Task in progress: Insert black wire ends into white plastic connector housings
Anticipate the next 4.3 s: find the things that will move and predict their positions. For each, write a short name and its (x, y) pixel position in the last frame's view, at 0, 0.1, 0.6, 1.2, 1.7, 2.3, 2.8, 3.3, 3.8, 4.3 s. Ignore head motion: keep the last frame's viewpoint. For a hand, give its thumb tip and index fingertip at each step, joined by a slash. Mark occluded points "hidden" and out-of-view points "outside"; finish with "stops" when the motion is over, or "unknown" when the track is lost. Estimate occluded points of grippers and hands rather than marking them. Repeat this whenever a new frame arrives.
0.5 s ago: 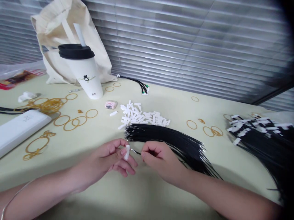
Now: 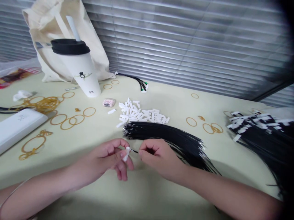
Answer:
white plastic connector housing: (126, 154) (126, 154) (126, 155) (126, 155) (126, 155) (127, 157) (129, 160) (130, 163) (127, 152) (128, 153)
black wires with metal tips: (136, 152) (136, 152) (134, 153) (135, 153) (135, 153) (132, 154) (132, 158) (150, 162) (137, 148) (135, 149)
black wire with metal tips: hidden hidden hidden hidden hidden hidden hidden (137, 140) (137, 151) (135, 151)
left hand: (130, 151)/(130, 154) (130, 152)/(130, 155) (131, 152)/(130, 157) (130, 152)/(128, 156) (129, 152)/(128, 156) (131, 156)/(130, 164) (133, 160)/(131, 167) (131, 163)/(131, 166) (130, 151)/(130, 152) (130, 153)/(130, 154)
right hand: (142, 155)/(145, 161) (141, 155)/(145, 161) (139, 157)/(142, 164) (141, 155)/(144, 162) (141, 156)/(144, 162) (137, 156)/(141, 165) (135, 153)/(136, 160) (145, 137)/(144, 143) (144, 152)/(146, 158) (143, 151)/(146, 159)

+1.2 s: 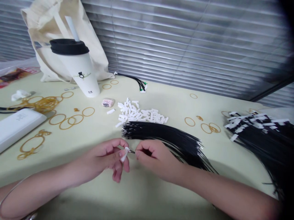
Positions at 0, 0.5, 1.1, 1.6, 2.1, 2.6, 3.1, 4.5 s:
white plastic connector housing: (124, 155) (125, 154) (126, 157) (127, 159) (128, 162) (126, 152) (126, 153) (127, 154)
black wires with metal tips: (133, 152) (133, 153) (131, 153) (131, 158) (148, 162) (136, 148) (133, 149) (133, 149)
black wire with metal tips: hidden hidden hidden hidden (136, 139) (136, 151) (134, 150) (133, 152)
left hand: (128, 152)/(127, 155) (128, 152)/(127, 155) (129, 155)/(128, 163) (132, 159)/(129, 166) (130, 162)/(130, 165) (128, 150)/(129, 152) (128, 153)/(128, 154) (129, 153)/(128, 156)
right hand: (139, 155)/(143, 162) (139, 156)/(142, 162) (135, 155)/(139, 164) (134, 153)/(135, 159) (144, 137)/(142, 142) (143, 152)/(144, 157) (141, 151)/(144, 159) (140, 154)/(145, 161)

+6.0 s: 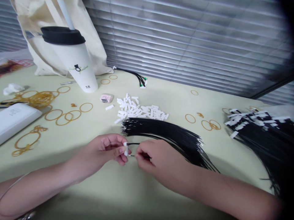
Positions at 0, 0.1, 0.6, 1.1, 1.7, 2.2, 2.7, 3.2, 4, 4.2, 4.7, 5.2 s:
white plastic connector housing: (125, 149) (126, 149) (127, 151) (127, 153) (124, 146) (124, 145) (125, 146) (125, 147) (122, 141) (123, 141) (123, 144) (124, 144)
black wires with metal tips: (136, 144) (136, 144) (134, 145) (170, 154) (150, 143) (140, 140) (139, 141) (137, 142) (137, 136) (137, 136) (134, 138) (134, 138)
black wire with metal tips: (133, 156) (133, 156) (131, 156) (170, 163) (161, 154) (138, 151) (138, 151) (136, 152) (152, 146) (139, 145) (131, 148) (129, 149)
black wire with metal tips: hidden hidden hidden hidden (143, 134) (138, 150) (139, 149) (136, 150) (140, 140) (136, 143) (134, 145) (131, 147)
left hand: (128, 148)/(128, 150) (128, 148)/(128, 150) (130, 150)/(129, 151) (129, 153)/(127, 154) (127, 145)/(127, 145) (126, 144)/(126, 144) (126, 145)/(126, 144) (127, 145)/(126, 146) (124, 140)/(125, 139) (124, 141)/(125, 139) (126, 144)/(126, 142) (126, 144)/(127, 143)
right hand: (140, 157)/(149, 164) (140, 157)/(149, 164) (138, 150)/(142, 160) (143, 124)/(142, 127) (150, 134)/(152, 141) (146, 150)/(151, 159) (147, 152)/(151, 159) (143, 152)/(148, 160) (150, 138)/(145, 141) (148, 142)/(137, 145) (138, 147)/(141, 147) (139, 148)/(141, 153)

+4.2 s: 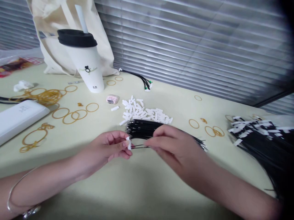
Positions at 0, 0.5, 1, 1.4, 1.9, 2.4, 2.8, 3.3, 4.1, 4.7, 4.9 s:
white plastic connector housing: (129, 143) (129, 146) (130, 146) (129, 146) (130, 147) (130, 147) (130, 147) (128, 164) (126, 144) (126, 154) (124, 150)
black wires with metal tips: (143, 138) (139, 140) (140, 140) (139, 141) (140, 142) (139, 141) (138, 142) (173, 173) (174, 160) (170, 162) (170, 184)
black wire with metal tips: (145, 147) (137, 150) (135, 151) (135, 152) (135, 152) (135, 152) (149, 159) (170, 169) (169, 166) (168, 164) hidden
black wire with metal tips: (143, 145) (139, 147) (136, 149) (136, 149) (137, 151) (136, 150) (134, 152) hidden hidden hidden hidden
black wires with metal tips: hidden hidden hidden hidden hidden hidden hidden hidden (142, 127) (141, 127) (140, 132)
left hand: (130, 142)/(131, 141) (132, 145)/(132, 144) (132, 145)/(132, 145) (132, 145)/(132, 144) (132, 146)/(132, 146) (132, 146)/(132, 145) (132, 148)/(132, 148) (125, 175)/(135, 174) (125, 154)/(126, 146) (127, 160)/(129, 151) (125, 153)/(126, 152)
right hand: (155, 145)/(144, 147) (144, 149)/(147, 150) (145, 151)/(147, 156) (148, 151)/(147, 162) (148, 152)/(149, 159) (146, 152)/(149, 159) (142, 154)/(143, 154) (153, 153)/(151, 146) (148, 127)/(147, 130) (147, 129)/(143, 130) (145, 134)/(144, 138)

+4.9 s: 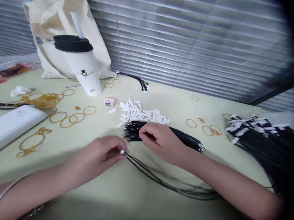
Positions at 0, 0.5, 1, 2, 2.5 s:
black wires with metal tips: (168, 185) (157, 165) (158, 175) (162, 178) (160, 179)
black wires with metal tips: (137, 134) (137, 146) (132, 148) (130, 149) (131, 151)
left hand: (123, 155)/(124, 154) (128, 154)/(126, 151) (129, 157)/(124, 153) stops
right hand: (143, 135)/(142, 140) (142, 147)/(148, 157) (140, 149)/(145, 157) (137, 150)/(142, 158) (137, 150)/(144, 159)

